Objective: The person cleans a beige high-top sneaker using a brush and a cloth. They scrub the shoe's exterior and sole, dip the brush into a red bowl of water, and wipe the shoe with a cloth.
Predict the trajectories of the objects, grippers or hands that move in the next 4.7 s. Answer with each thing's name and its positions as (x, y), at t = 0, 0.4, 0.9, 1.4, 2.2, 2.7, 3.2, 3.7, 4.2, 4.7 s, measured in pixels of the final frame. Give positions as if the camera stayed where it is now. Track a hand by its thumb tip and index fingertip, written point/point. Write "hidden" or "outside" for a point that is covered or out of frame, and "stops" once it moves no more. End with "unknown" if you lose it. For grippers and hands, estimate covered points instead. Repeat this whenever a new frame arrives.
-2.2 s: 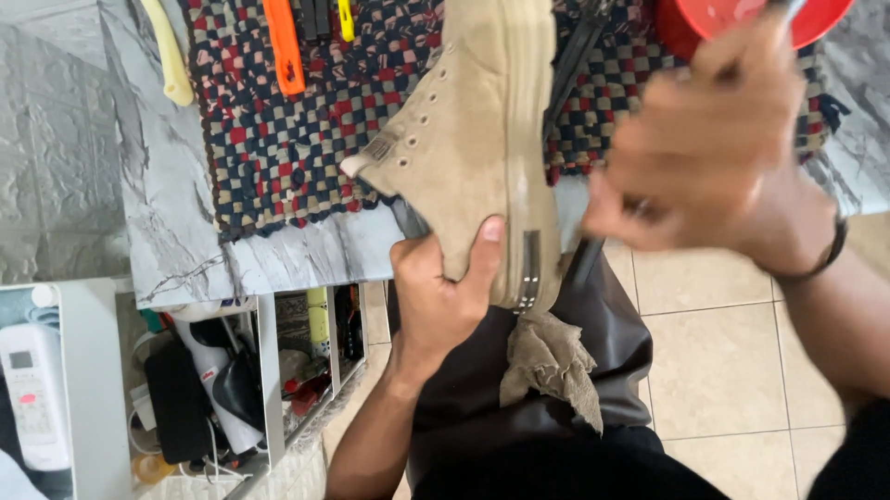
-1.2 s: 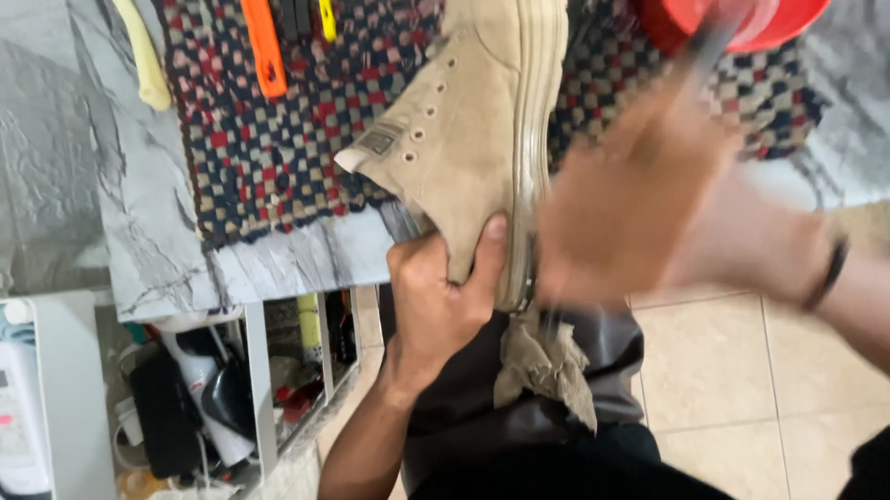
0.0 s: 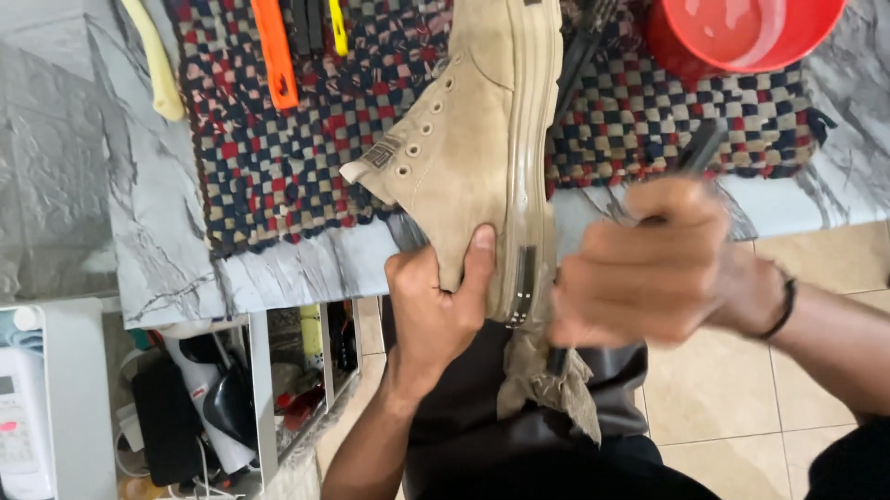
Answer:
beige high-top sneaker: (476, 147) (482, 147) (483, 147) (488, 145) (483, 143) (485, 142) (453, 156) (420, 141) (409, 145) (415, 134)
black long-handled brush: (637, 243) (653, 222) (637, 254) (660, 208) (653, 145) (624, 135) (626, 55) (572, 119) stops
beige cloth: (548, 381) (548, 381) (548, 381) (548, 381) (548, 381) (548, 381) (548, 381) (527, 362) (555, 133) (472, 359)
left hand: (488, 234)/(487, 260) (493, 233)/(482, 275) (494, 231)/(482, 266) (497, 230)/(481, 277) (497, 230)/(482, 271) (497, 231)/(483, 273) (456, 248)/(443, 285) (411, 227)/(396, 285) (397, 231)/(389, 284) (398, 229)/(388, 282)
right hand: (590, 282)/(632, 237) (678, 194)/(701, 169) (575, 182)/(668, 194) (571, 251)/(628, 258) (577, 185)/(630, 214) (565, 158)/(614, 192) (627, 89)/outside (539, 389)/(507, 365) (559, 215)/(557, 124) (453, 447)/(457, 418)

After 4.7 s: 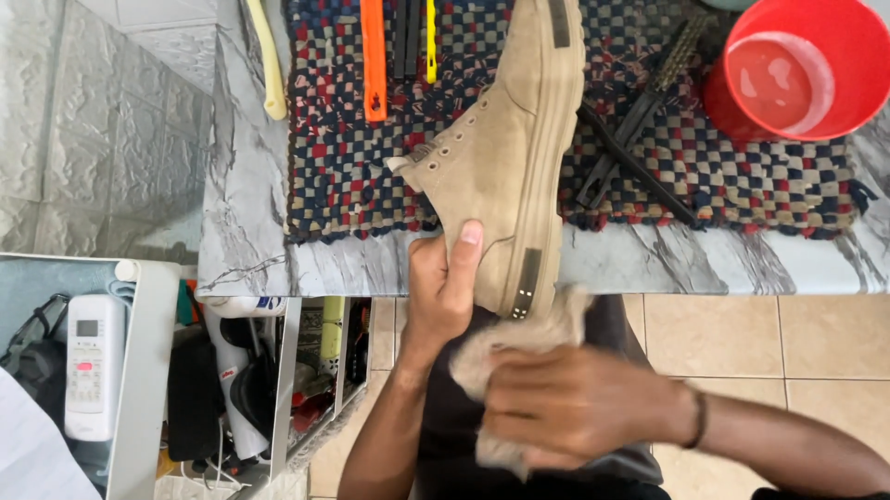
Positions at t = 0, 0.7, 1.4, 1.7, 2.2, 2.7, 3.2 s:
beige high-top sneaker: (501, 156) (497, 166) (500, 167) (521, 205) (531, 378) (594, 410) (587, 443)
beige cloth: (517, 364) (548, 138) (543, 391) (560, 379) (554, 353) stops
left hand: (474, 233)/(454, 281) (472, 235)/(457, 285) (490, 238)/(474, 221) (525, 242)/(515, 202) (604, 422)/(559, 351) outside (500, 424)/(564, 374)
right hand: (499, 438)/(500, 416) (544, 215)/(518, 202) (543, 395)/(539, 381) (568, 410)/(561, 346) outside/(687, 336) (604, 408)/(591, 332) (649, 218)/(657, 182)

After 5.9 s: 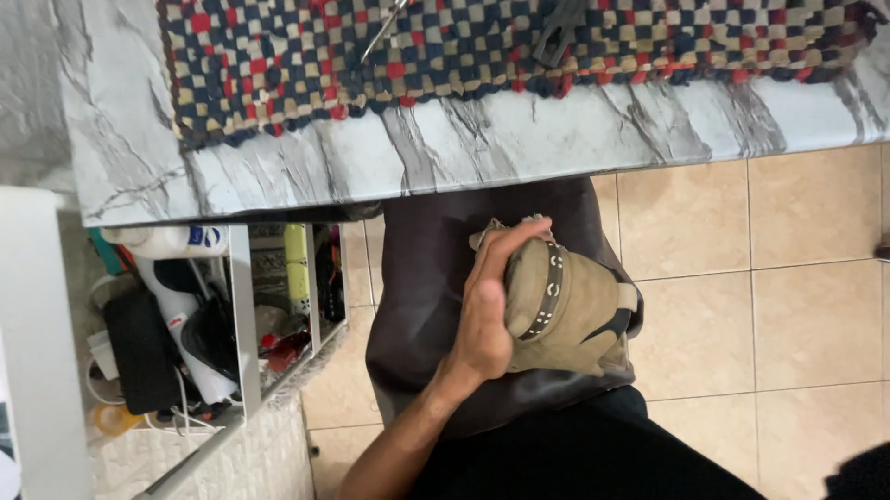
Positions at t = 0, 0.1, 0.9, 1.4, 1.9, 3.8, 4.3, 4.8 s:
beige high-top sneaker: (567, 308) (566, 312) (545, 310) (561, 305) (560, 304) (558, 280) (534, 289) (535, 294)
black long-handled brush: hidden hidden (629, 256) (664, 192) (671, 178) (642, 181) (606, 232) (608, 239)
left hand: (480, 283)/(542, 222) (511, 272)/(546, 224) (522, 238)/(554, 248) (518, 236)/(552, 248) (515, 228)/(549, 236) (584, 295)/(534, 227) (556, 303)/(524, 227) (556, 323)/(545, 239)

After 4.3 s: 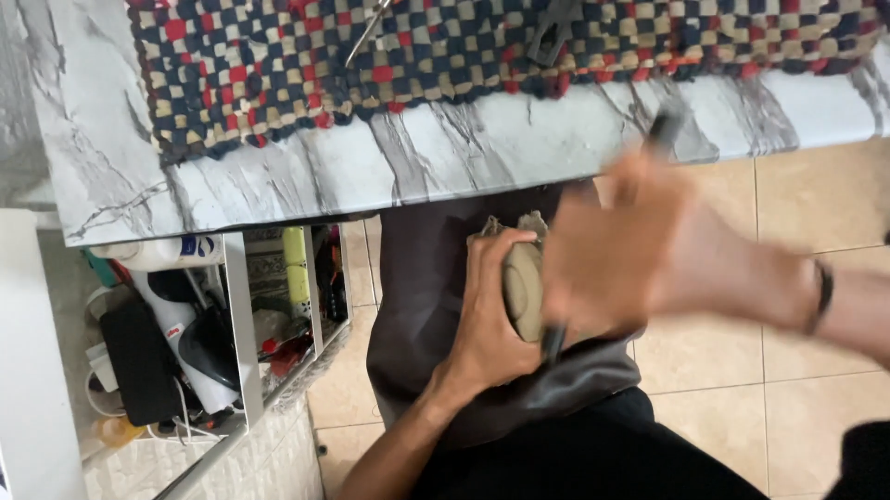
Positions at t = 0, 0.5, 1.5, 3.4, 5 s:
beige high-top sneaker: (534, 294) (536, 299) (568, 325) (576, 325) (558, 313)
black long-handled brush: (609, 233) (613, 239) (671, 148) (654, 207) (648, 214)
left hand: (558, 309)/(523, 230) (559, 329)/(545, 242) (571, 371)/(546, 271) (575, 361)/(556, 263) (578, 353)/(539, 256)
right hand: (549, 232)/(595, 254) (564, 243)/(589, 263) (611, 127)/(666, 181) (570, 227)/(644, 210) (575, 239)/(642, 190)

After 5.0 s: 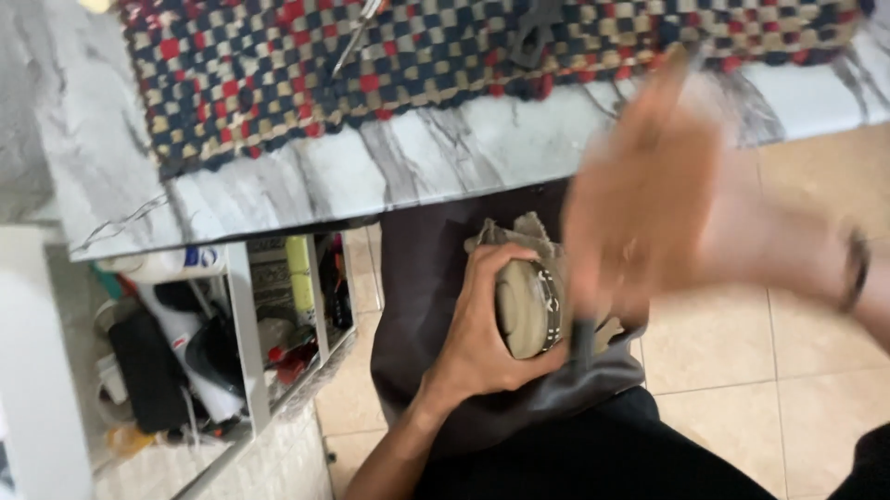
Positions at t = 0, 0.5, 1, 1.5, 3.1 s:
beige high-top sneaker: (553, 311) (566, 319) (579, 327) (535, 329) (531, 358)
black long-handled brush: (633, 208) (632, 166) (642, 137) hidden hidden
beige cloth: (512, 235) (512, 235) (512, 235) (512, 235) (529, 337)
left hand: (574, 350)/(533, 255) (566, 363)/(536, 262) (567, 374)/(544, 268) (541, 370)/(494, 273) (546, 404)/(444, 260)
right hand: (564, 236)/(625, 185) (568, 182)/(612, 226) (578, 163)/(626, 211) unknown

